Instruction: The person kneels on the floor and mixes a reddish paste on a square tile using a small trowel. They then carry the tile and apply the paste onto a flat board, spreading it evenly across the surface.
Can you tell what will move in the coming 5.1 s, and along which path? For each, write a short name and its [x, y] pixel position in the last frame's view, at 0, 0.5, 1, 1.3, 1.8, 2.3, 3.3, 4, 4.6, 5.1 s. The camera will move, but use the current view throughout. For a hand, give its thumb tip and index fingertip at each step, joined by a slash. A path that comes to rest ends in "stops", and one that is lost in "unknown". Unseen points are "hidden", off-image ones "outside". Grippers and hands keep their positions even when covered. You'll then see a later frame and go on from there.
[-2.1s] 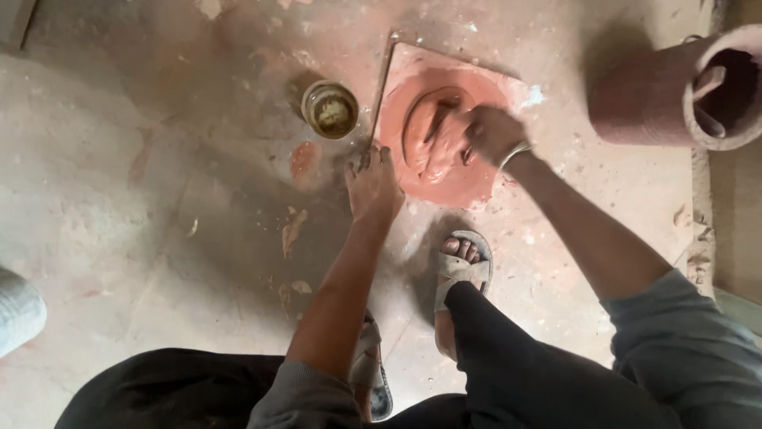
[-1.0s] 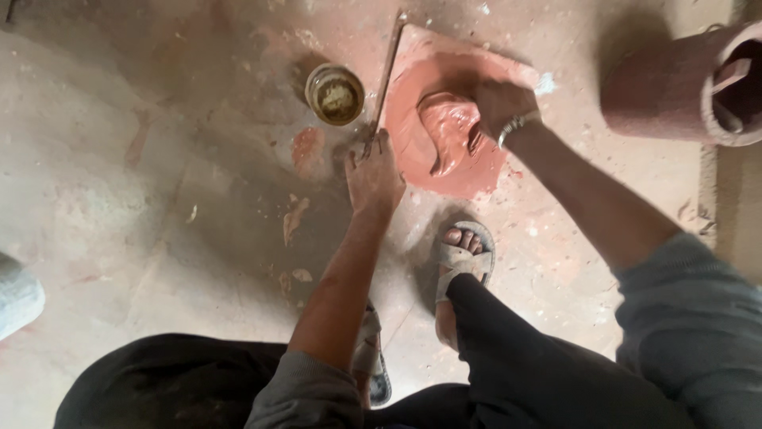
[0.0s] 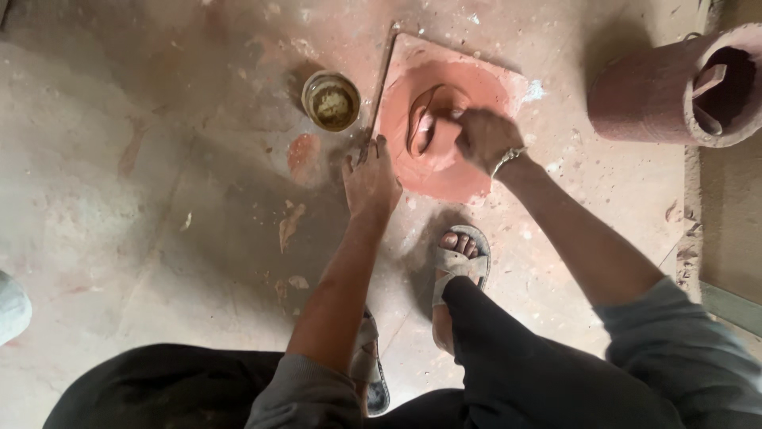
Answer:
small flat metal scraper: [450, 122] [434, 129] [423, 93] [420, 152] [484, 115] [465, 117] [434, 87] [433, 140] [476, 138] [447, 117]
right hand: [452, 148]/[452, 141] [452, 127]/[444, 114] [436, 101]/[425, 95] [430, 151]/[424, 149] [478, 129]/[477, 124] [461, 124]/[459, 113] [441, 100]/[440, 91] [440, 170]/[439, 169] [471, 144]/[470, 125] [464, 132]/[458, 111]

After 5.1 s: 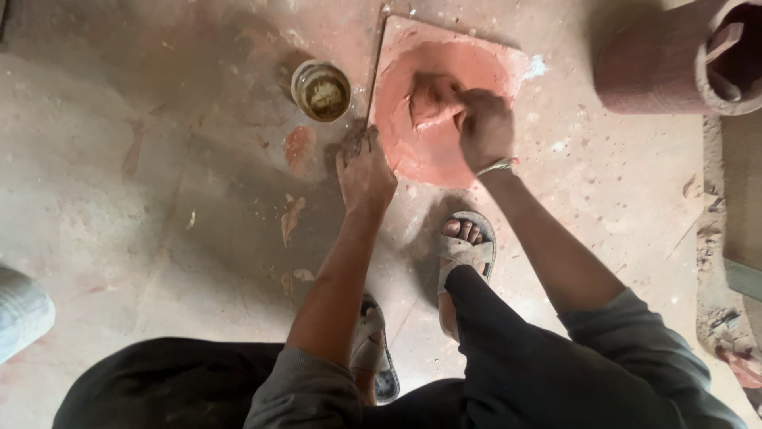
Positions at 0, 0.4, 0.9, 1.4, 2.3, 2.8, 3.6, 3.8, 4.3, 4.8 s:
small flat metal scraper: [443, 101] [444, 97] [429, 80] [425, 109] [476, 81] [442, 105] [433, 128] [489, 72] [416, 140] [480, 87]
right hand: [462, 115]/[454, 95] [446, 125]/[433, 104] [442, 92]/[433, 77] [447, 138]/[447, 134] [470, 100]/[470, 85] [445, 114]/[422, 97] [438, 123]/[444, 114] [452, 65]/[465, 79] [420, 131]/[410, 131] [462, 104]/[465, 92]

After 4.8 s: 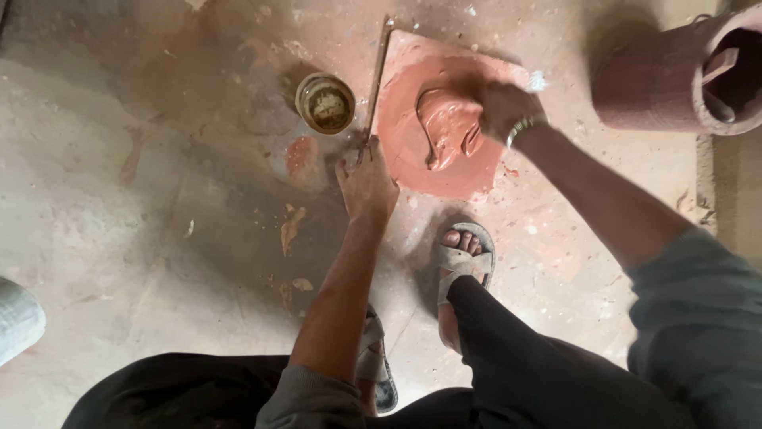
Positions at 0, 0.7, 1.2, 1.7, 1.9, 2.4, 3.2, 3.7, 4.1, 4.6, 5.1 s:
square tile with reddish paste: [444, 117] [444, 117] [445, 117] [469, 122] [498, 107] hidden hidden hidden hidden hidden hidden
small flat metal scraper: [482, 101] [460, 152] [491, 172] [515, 185] [558, 191] outside hidden hidden hidden hidden hidden
left hand: [386, 170]/[372, 130] [386, 174]/[373, 134] [395, 170]/[365, 129] [439, 159]/[433, 146] [464, 144]/[462, 127] unknown
right hand: [464, 118]/[467, 106] [458, 167]/[446, 134] [493, 160]/[482, 159] [539, 167]/[522, 161] [575, 178]/[572, 168] outside unknown

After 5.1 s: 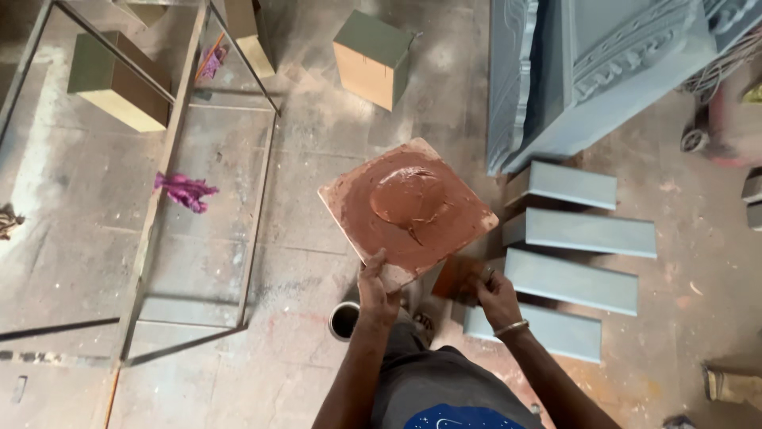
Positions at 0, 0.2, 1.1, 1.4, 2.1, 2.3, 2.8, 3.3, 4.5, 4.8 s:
square tile with reddish paste: [407, 211] [399, 160] [420, 25] outside outside outside outside outside outside outside
small flat metal scraper: [460, 280] [491, 211] [469, 50] outside outside outside outside outside outside outside
left hand: [382, 253]/[382, 239] [380, 202]/[379, 189] [401, 52]/[401, 54] [418, 12]/[414, 18] outside outside outside outside outside outside/[372, 2]
right hand: [482, 271]/[477, 264] [491, 221]/[488, 209] [464, 47]/[464, 58] outside outside outside outside outside outside outside

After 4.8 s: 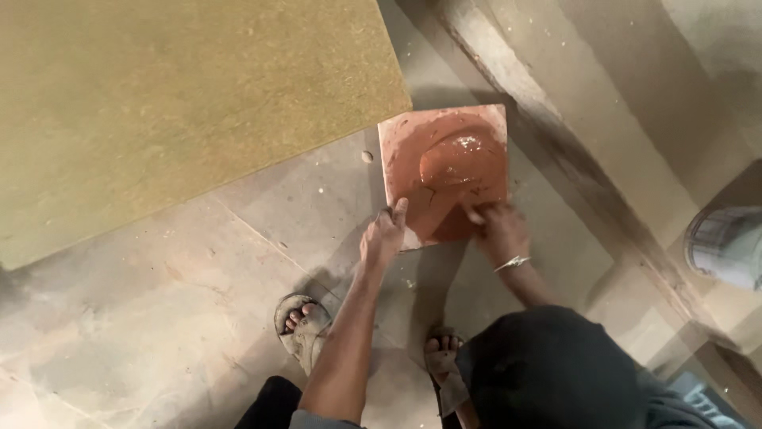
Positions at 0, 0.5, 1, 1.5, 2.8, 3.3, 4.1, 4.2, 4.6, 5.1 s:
small flat metal scraper: [469, 210] [443, 207] [453, 216] [440, 189] [458, 194] [425, 213] [463, 166] [455, 115] outside outside
olive wooden open box: [185, 101] [185, 101] [185, 101] [112, 69] [85, 176] [80, 191] [84, 189] [64, 199] outside outside
left hand: [405, 199]/[395, 217] [381, 186]/[380, 194] [390, 89]/[346, 69] [333, 113]/[319, 93] [50, 274]/[55, 253] outside/[25, 230] outside outside outside outside
right hand: [480, 223]/[474, 205] [458, 226]/[448, 212] [453, 221]/[446, 216] [446, 221]/[433, 208] [457, 211]/[446, 199] [441, 221]/[431, 206] [463, 161]/[456, 164] [458, 127]/[446, 122] outside outside

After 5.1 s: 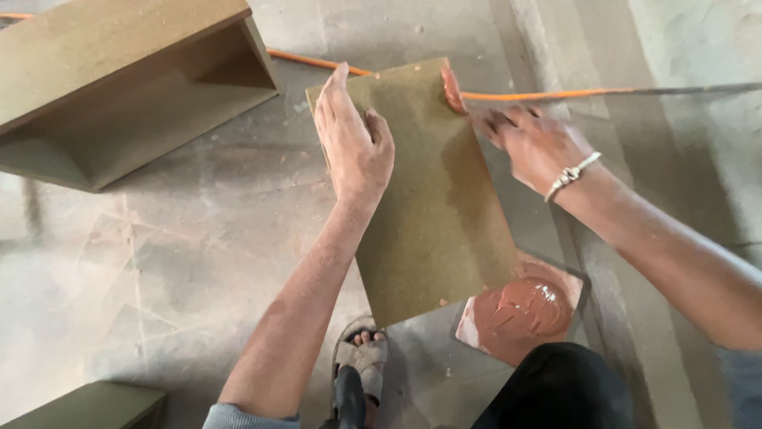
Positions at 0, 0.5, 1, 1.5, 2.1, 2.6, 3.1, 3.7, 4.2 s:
small flat metal scraper: [479, 117] [467, 100] [453, 85] [463, 100] [493, 171] [501, 155] [502, 226] [512, 208] [534, 275]
left hand: [365, 117]/[338, 65] [392, 121]/[379, 77] [386, 123]/[374, 79] [386, 122]/[374, 80] [385, 123]/[375, 78] [383, 123]/[376, 79] [379, 121]/[373, 79] stops
right hand: [507, 126]/[480, 107] [490, 103]/[474, 94] [480, 96]/[462, 81] [502, 107]/[472, 87] [499, 165]/[482, 159] [519, 165]/[499, 138] [506, 213]/[492, 201] [530, 212]/[509, 191] [524, 275]/[511, 260]

